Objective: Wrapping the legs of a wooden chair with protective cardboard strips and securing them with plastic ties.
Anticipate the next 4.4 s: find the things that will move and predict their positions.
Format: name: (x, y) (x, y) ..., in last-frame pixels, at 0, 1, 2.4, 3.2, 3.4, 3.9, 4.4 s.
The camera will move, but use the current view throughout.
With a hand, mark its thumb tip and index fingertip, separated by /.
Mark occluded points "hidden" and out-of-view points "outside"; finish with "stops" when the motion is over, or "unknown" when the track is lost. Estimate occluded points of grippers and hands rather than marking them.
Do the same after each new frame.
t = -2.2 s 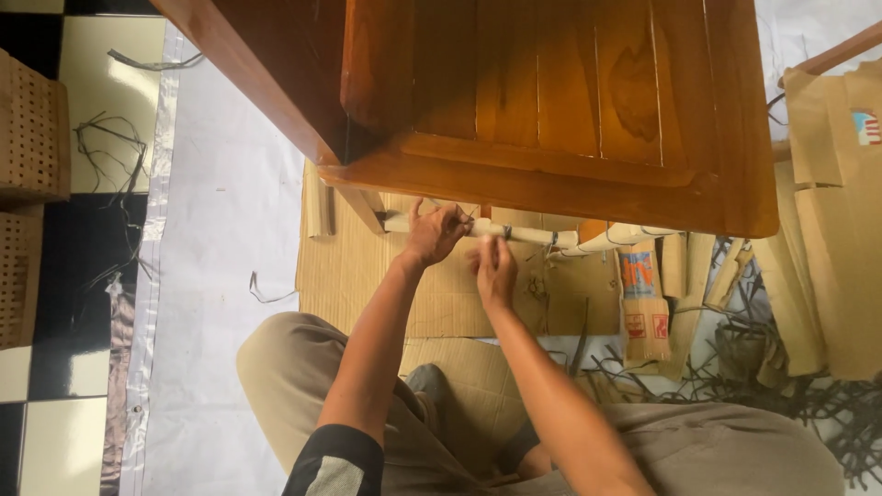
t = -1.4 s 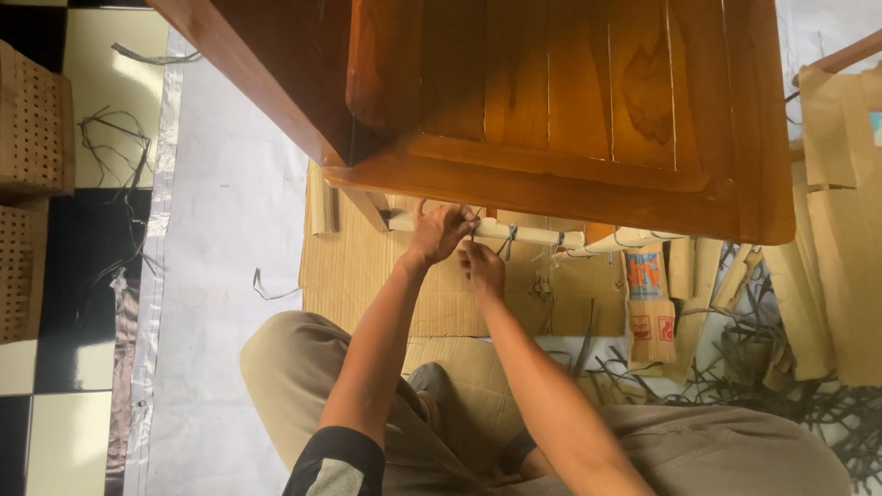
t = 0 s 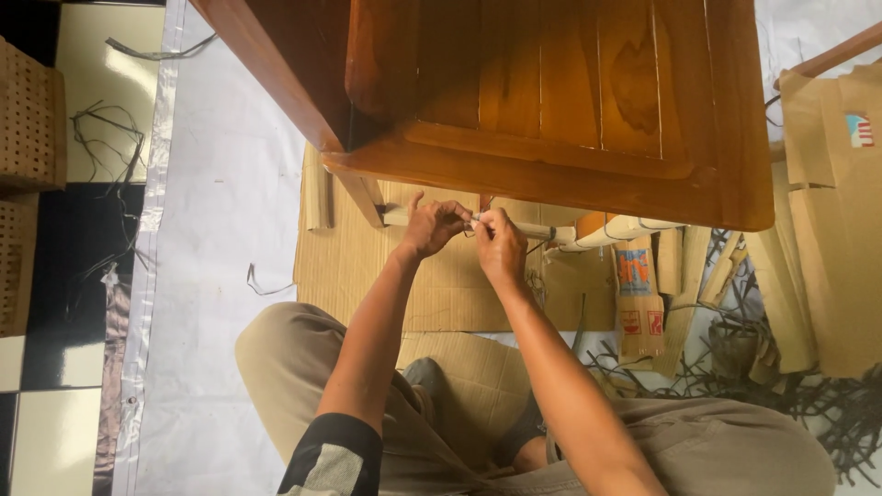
left hand: (471, 226)/(467, 224) (469, 224)/(468, 223) (454, 188)/(453, 196) (465, 206)/(463, 208) (461, 223)/(461, 219) stops
right hand: (477, 225)/(482, 221) (475, 219)/(471, 223) (468, 244)/(468, 242) (461, 224)/(463, 223) (465, 226)/(465, 224) (469, 224)/(476, 222) (469, 229)/(465, 225)

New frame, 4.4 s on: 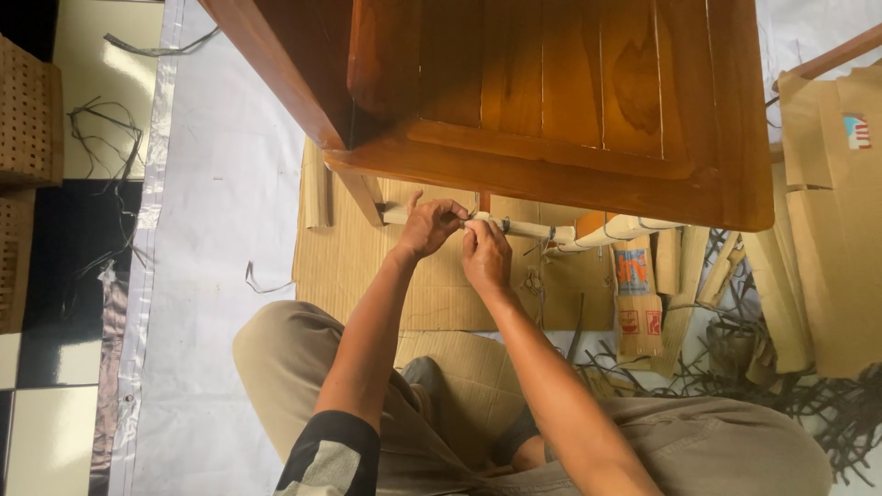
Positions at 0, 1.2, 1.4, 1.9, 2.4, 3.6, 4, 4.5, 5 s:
black plastic tie: (467, 218) (466, 224) (465, 225) (464, 226) (463, 226) (463, 221) (448, 227) stops
black plastic tie: hidden hidden hidden hidden hidden (480, 327) (499, 330) (552, 352) (567, 371)
left hand: (461, 225)/(463, 220) (460, 217)/(459, 216) (457, 216)/(457, 214) (462, 223)/(458, 216) (461, 210)/(454, 212) (470, 224)/(462, 205) (469, 229)/(464, 199) (566, 348)/(571, 334) (546, 379)/(549, 369)
right hand: (469, 232)/(465, 227) (461, 236)/(463, 233) (460, 244)/(461, 243) (463, 246)/(466, 244) (461, 246)/(465, 247) (491, 312)/(490, 312) (511, 325)/(510, 326) (550, 351)/(549, 349) (590, 375)/(595, 371)

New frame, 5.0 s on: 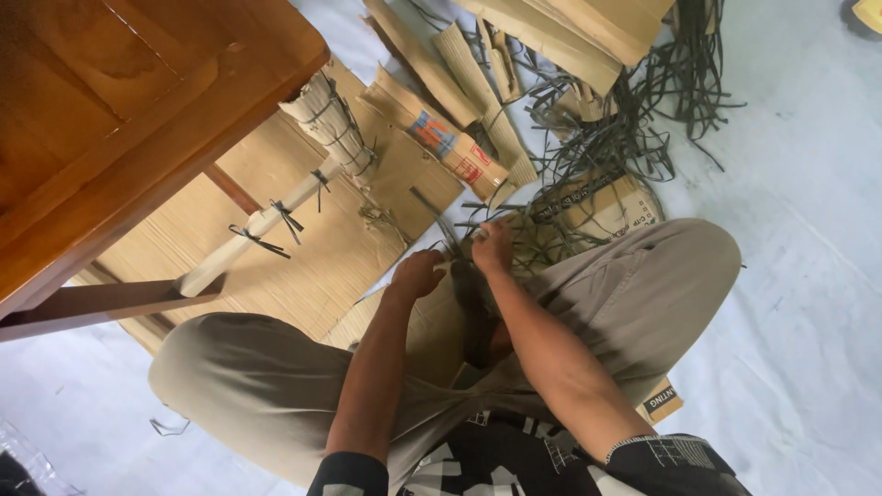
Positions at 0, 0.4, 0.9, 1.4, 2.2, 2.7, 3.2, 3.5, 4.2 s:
black plastic tie: (456, 249) (451, 243) (416, 245) (357, 267) (292, 326) (285, 330) (305, 324) (284, 303) (311, 302)
left hand: (441, 273)/(441, 262) (437, 265)/(437, 257) (415, 237)/(410, 237) (357, 260)/(362, 261) (293, 323)/(296, 319) (266, 305)/(269, 304) (210, 296)/(191, 273) (212, 287)/(211, 284) (225, 280)/(210, 287)
right hand: (477, 235)/(480, 228) (469, 237)/(468, 224) (413, 247)/(419, 240) (373, 276)/(373, 272) (314, 324)/(316, 325) (292, 331)/(296, 329) (289, 314)/(293, 305) (269, 300)/(270, 291) (315, 211)/(327, 193)

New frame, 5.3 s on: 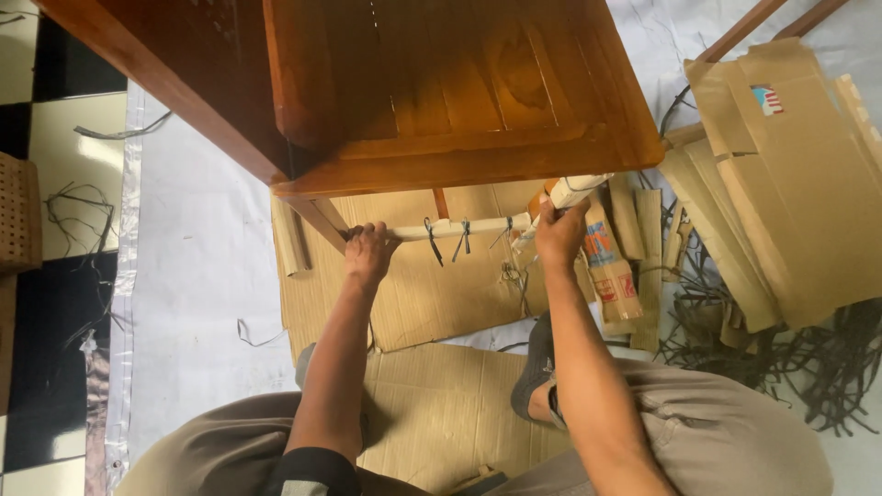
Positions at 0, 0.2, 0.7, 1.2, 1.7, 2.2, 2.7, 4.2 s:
black plastic tie: hidden hidden hidden (459, 290) (412, 294) (402, 287) (403, 284) (389, 261)
left hand: (398, 243)/(382, 239) (402, 245)/(383, 243) (386, 258)/(388, 249) (386, 251)/(387, 247) (384, 251)/(385, 240) (401, 253)/(391, 235) (412, 237)/(407, 239) (385, 237)/(389, 231)
right hand: (543, 199)/(574, 197) (544, 194)/(575, 189) (542, 189)/(579, 179) (467, 273)/(467, 266) (412, 253)/(411, 247) (403, 251)/(396, 242) (396, 258)/(393, 242) (398, 273)/(397, 269)

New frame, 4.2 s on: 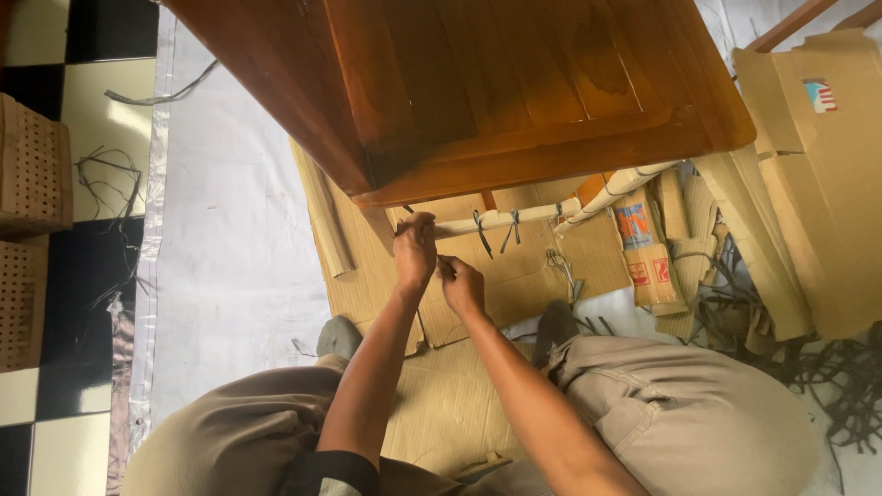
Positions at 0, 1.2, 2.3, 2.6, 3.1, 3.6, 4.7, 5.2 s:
black plastic tie: (437, 254) (435, 230) (436, 235) (437, 237) (438, 248) (444, 262) (443, 247) (445, 234)
left hand: (429, 227)/(433, 221) (435, 231)/(437, 231) (438, 226)/(429, 213) (437, 228)/(428, 210) (441, 221)/(428, 205) (438, 227)/(424, 206) (442, 224)/(424, 204) (445, 225)/(446, 221)
right hand: (440, 266)/(438, 261) (428, 218)/(431, 227) (442, 237)/(446, 224) (433, 238)/(432, 224) (434, 240)/(435, 245) (443, 251)/(442, 248) (441, 258)/(440, 256) (443, 247)/(446, 248)

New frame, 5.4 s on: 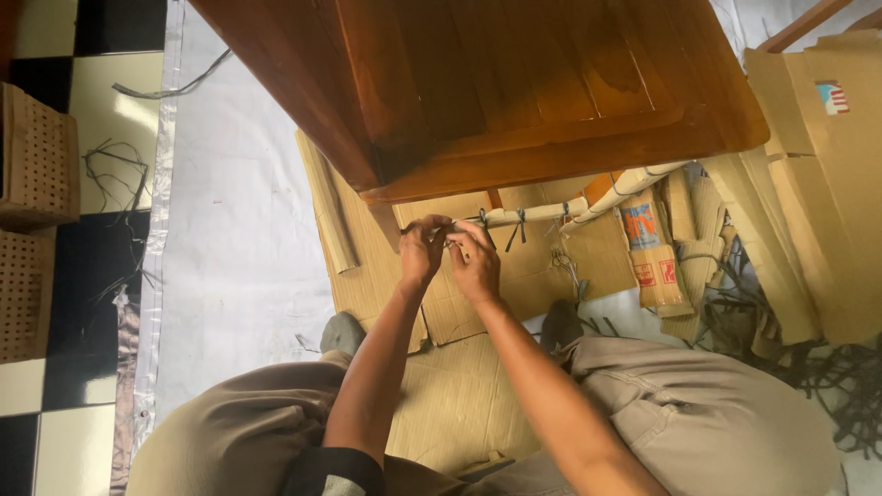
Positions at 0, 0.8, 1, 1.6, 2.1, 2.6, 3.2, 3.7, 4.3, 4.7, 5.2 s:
black plastic tie: (452, 227) (449, 219) (448, 219) (444, 223) (448, 231) (441, 226) (440, 239) stops
left hand: (447, 231)/(449, 225) (442, 232)/(437, 212) (440, 231)/(437, 213) (438, 225)/(442, 216) (448, 240)/(445, 237) (437, 214)/(439, 224) (427, 214)/(425, 219) (430, 213)/(428, 220) (440, 231)/(440, 231) (437, 226)/(437, 229) (436, 224)/(437, 226)

